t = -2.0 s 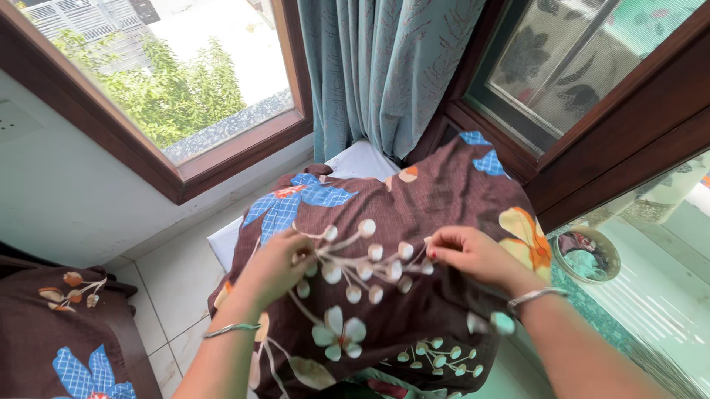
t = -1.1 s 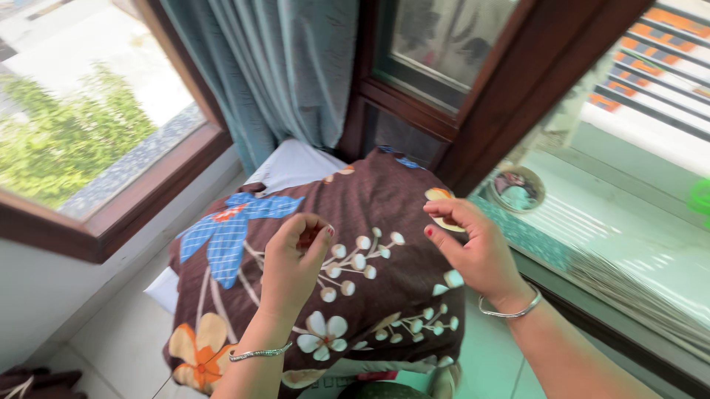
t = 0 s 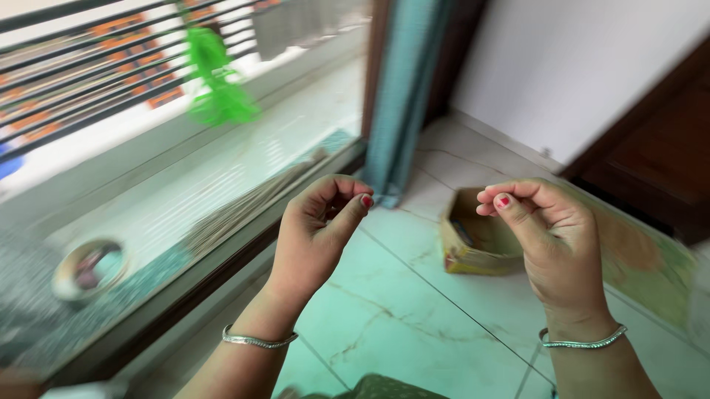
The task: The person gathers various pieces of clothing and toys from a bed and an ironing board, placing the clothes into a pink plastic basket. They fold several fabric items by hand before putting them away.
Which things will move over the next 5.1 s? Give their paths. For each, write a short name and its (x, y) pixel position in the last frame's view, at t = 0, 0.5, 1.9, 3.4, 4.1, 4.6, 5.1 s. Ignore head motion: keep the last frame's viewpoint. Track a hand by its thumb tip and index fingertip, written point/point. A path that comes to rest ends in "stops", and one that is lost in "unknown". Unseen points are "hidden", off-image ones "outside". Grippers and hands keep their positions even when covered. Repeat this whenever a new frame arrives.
left hand: (366, 199)/(367, 199) (575, 151)/(577, 152) outside outside outside outside outside
right hand: (502, 199)/(492, 193) (689, 227)/(679, 220) outside outside outside outside outside

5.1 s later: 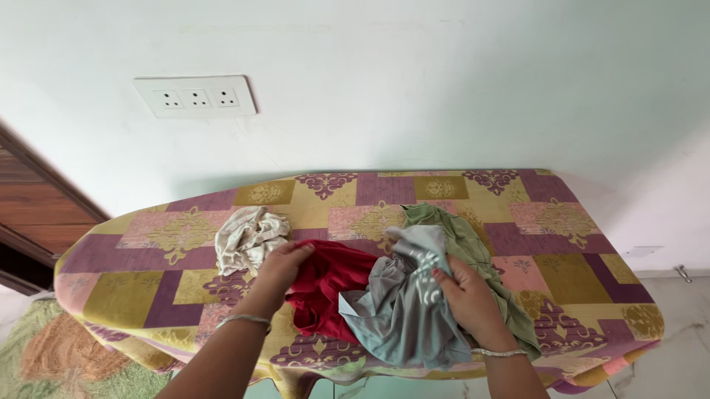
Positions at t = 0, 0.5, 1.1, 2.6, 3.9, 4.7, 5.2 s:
red garment: (328, 286) (186, 337) hidden hidden hidden hidden hidden
grey printed garment: (406, 301) (317, 313) outside hidden hidden hidden hidden
left hand: (311, 250)/(315, 250) (105, 305)/(134, 294) unknown
right hand: (432, 274)/(426, 267) (344, 259)/(333, 247) outside unknown

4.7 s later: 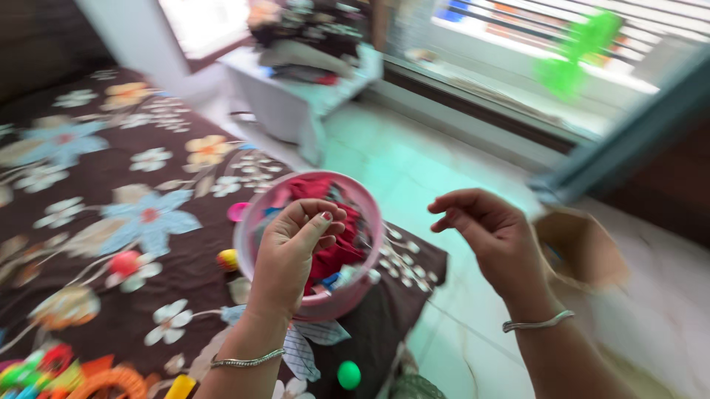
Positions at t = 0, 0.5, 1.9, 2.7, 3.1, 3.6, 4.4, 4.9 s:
left hand: (322, 216)/(333, 211) outside unknown
right hand: (450, 217)/(436, 210) outside unknown

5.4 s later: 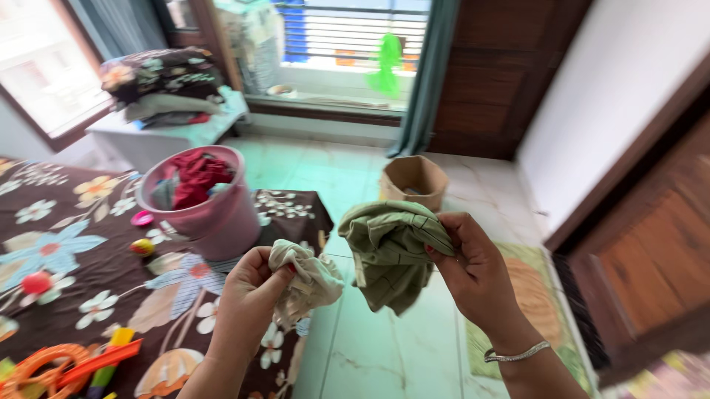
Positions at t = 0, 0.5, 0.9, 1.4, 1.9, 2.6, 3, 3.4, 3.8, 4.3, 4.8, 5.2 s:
green checked garment: (393, 253) (308, 147) (221, 86) (154, 93) (138, 98) (169, 128) (100, 94) stops
cream patterned cloth: (305, 279) (258, 207) (185, 199) (138, 123) (175, 128) (210, 158) (137, 113) stops
left hand: (289, 267)/(292, 259) (232, 220)/(233, 214) (155, 219)/(152, 215) (130, 152)/(125, 148) (158, 170)/(147, 167) (214, 196)/(198, 192) (158, 178)/(151, 179) (30, 232)/(24, 233) outside outside outside outside
right hand: (432, 248)/(430, 230) (328, 164)/(319, 150) (235, 109)/(224, 95) (183, 147)/(154, 121) (184, 143)/(165, 139) (229, 181)/(199, 183) (158, 145)/(140, 143) (42, 182)/(27, 189) outside outside outside outside

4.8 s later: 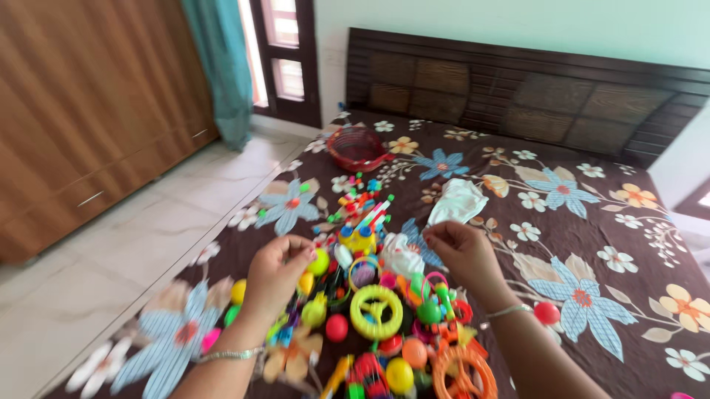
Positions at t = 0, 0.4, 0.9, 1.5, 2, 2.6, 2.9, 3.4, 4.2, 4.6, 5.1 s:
white printed garment: (401, 256) (401, 256) (389, 283) (427, 316) outside outside outside hidden outside outside outside
left hand: (312, 254)/(313, 251) (311, 251)/(311, 251) (303, 272)/(303, 272) (365, 307)/(367, 304) outside outside outside outside outside outside outside
right hand: (431, 243)/(430, 240) (402, 265)/(405, 261) (397, 304)/(399, 299) (471, 307)/(460, 292) outside outside outside unknown

